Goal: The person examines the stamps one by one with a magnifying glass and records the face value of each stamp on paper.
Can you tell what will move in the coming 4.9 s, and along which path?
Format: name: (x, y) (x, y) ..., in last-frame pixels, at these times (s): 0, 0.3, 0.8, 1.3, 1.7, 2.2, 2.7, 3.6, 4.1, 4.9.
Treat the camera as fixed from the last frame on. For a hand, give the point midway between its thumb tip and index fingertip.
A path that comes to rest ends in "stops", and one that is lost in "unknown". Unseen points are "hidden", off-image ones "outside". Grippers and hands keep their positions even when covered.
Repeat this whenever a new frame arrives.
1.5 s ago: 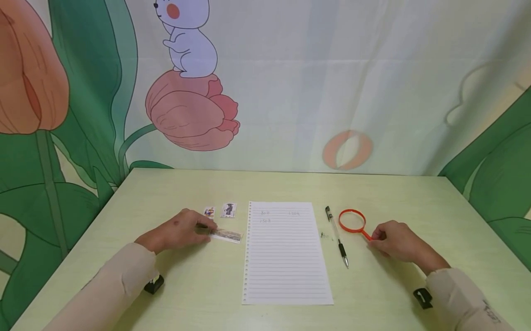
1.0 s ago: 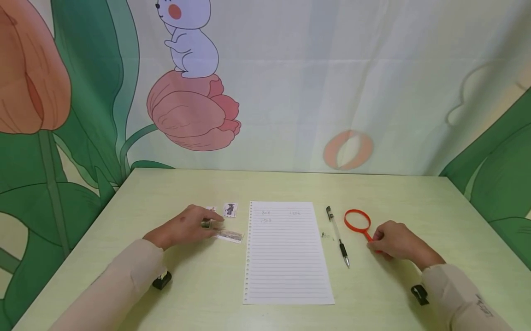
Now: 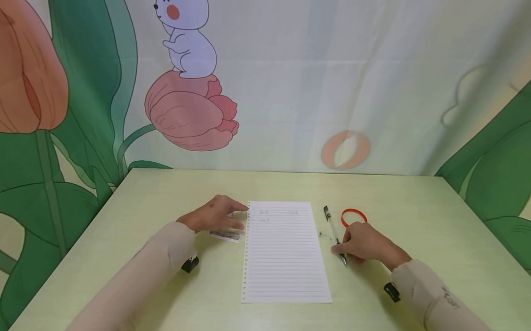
black and clear pen: (335, 235) (336, 236) (328, 225) (328, 197) (319, 191) (314, 188) (312, 192) stops
right hand: (334, 247) (333, 248) (325, 237) (312, 215) (300, 206) (292, 203) (291, 205) (291, 208) stops

